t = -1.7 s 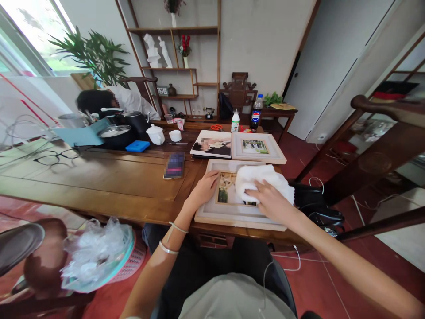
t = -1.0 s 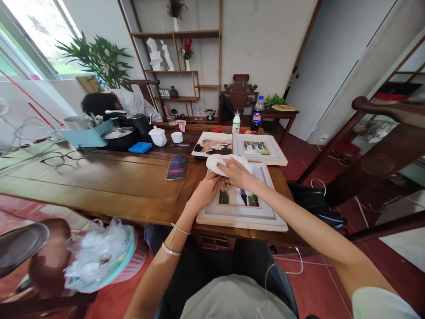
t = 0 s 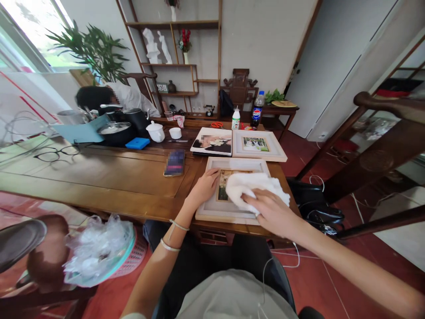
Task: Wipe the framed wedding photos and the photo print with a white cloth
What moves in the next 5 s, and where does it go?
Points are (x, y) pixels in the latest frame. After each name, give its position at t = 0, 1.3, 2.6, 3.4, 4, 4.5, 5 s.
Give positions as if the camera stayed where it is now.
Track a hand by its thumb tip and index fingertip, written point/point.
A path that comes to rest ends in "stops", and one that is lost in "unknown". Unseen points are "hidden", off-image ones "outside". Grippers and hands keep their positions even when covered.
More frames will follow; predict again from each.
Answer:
white cloth: (254, 188) (262, 160) (274, 190) (257, 198) (244, 178) (253, 172) (239, 194)
right hand: (264, 211)/(242, 199) (262, 175)/(248, 165) (281, 212)/(261, 204) (268, 221)/(249, 221) (244, 200)/(227, 195) (257, 192)/(240, 187) (250, 217)/(228, 219)

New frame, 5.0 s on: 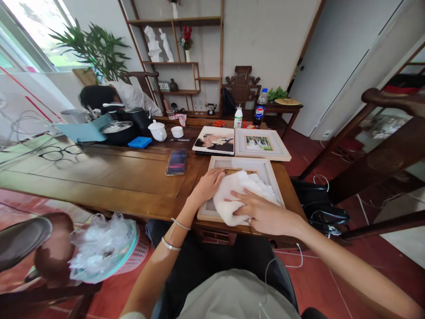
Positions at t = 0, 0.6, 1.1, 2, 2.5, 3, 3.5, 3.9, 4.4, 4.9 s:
white cloth: (242, 194) (265, 160) (264, 194) (259, 200) (253, 165) (269, 188) (276, 193) (239, 199) (282, 197) (241, 163)
right hand: (254, 217)/(231, 219) (271, 174)/(254, 167) (271, 216)/(249, 207) (269, 228)/(243, 215) (255, 183)/(236, 178) (277, 210)/(253, 201) (276, 214)/(257, 204) (220, 220)/(213, 211) (283, 218)/(263, 208) (237, 169)/(226, 163)

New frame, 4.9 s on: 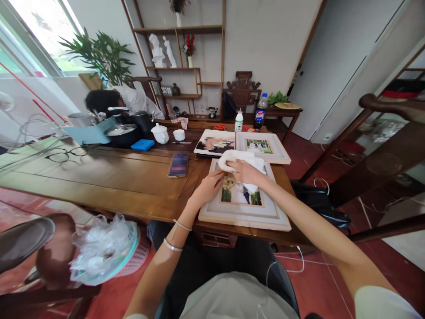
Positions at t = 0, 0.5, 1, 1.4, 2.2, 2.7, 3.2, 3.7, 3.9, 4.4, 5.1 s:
white cloth: (242, 166) (267, 165) (260, 197) (267, 165) (264, 164) (261, 208) (263, 164) (255, 209) (263, 182) (264, 187) (260, 165)
right hand: (238, 172)/(227, 166) (267, 178)/(254, 175) (272, 217)/(251, 216) (270, 179)/(255, 174) (260, 179)/(249, 171) (260, 235)/(240, 226) (256, 177)/(246, 169) (263, 236)/(241, 232) (263, 202)/(247, 194) (262, 208)/(246, 203) (252, 179)/(243, 173)

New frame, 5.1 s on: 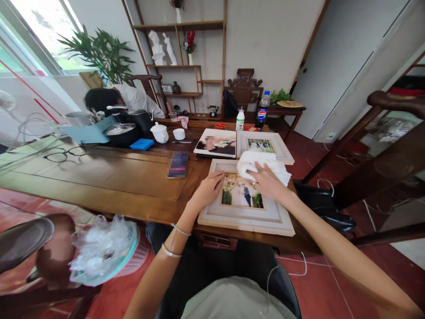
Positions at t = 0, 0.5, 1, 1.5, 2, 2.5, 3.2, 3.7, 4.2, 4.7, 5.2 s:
white cloth: (262, 166) (254, 206) (257, 173) (277, 201) (277, 168) (271, 206) (233, 165) (268, 168) (245, 184) (275, 192) (253, 209)
right hand: (254, 180)/(245, 174) (257, 236)/(237, 223) (253, 192)/(239, 185) (283, 231)/(261, 229) (268, 183)/(259, 179) (269, 230)/(251, 218) (221, 169)/(219, 172) (274, 181)/(261, 177) (234, 204)/(223, 196) (275, 212)/(257, 207) (248, 241)/(229, 230)

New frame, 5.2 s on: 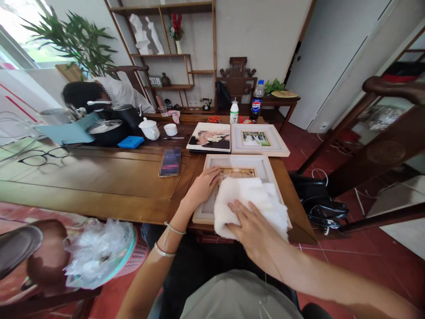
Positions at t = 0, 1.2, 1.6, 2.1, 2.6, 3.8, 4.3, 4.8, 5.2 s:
white cloth: (250, 204) (266, 192) (256, 162) (262, 198) (261, 173) (242, 196) (280, 193) (271, 187) (272, 150)
right hand: (245, 237)/(225, 227) (275, 217)/(251, 208) (257, 179)/(241, 173) (274, 227)/(247, 220) (260, 191)/(242, 183) (233, 223)/(222, 216) (281, 214)/(265, 212) (268, 209)/(253, 202) (282, 176)/(268, 166)

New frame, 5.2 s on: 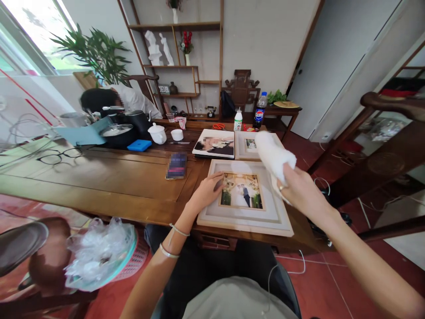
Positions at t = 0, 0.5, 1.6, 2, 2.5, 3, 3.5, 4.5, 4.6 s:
white cloth: (274, 158) (232, 164) (269, 167) (268, 204) (265, 166) (255, 200) (253, 185) (270, 186) (268, 201)
right hand: (283, 182)/(271, 173) (236, 176)/(222, 171) (270, 185)/(255, 173) (274, 230)/(247, 217) (263, 181)/(249, 170) (261, 224)/(238, 215) (242, 204)/(230, 195) (270, 207)/(254, 201) (274, 224)/(253, 219)

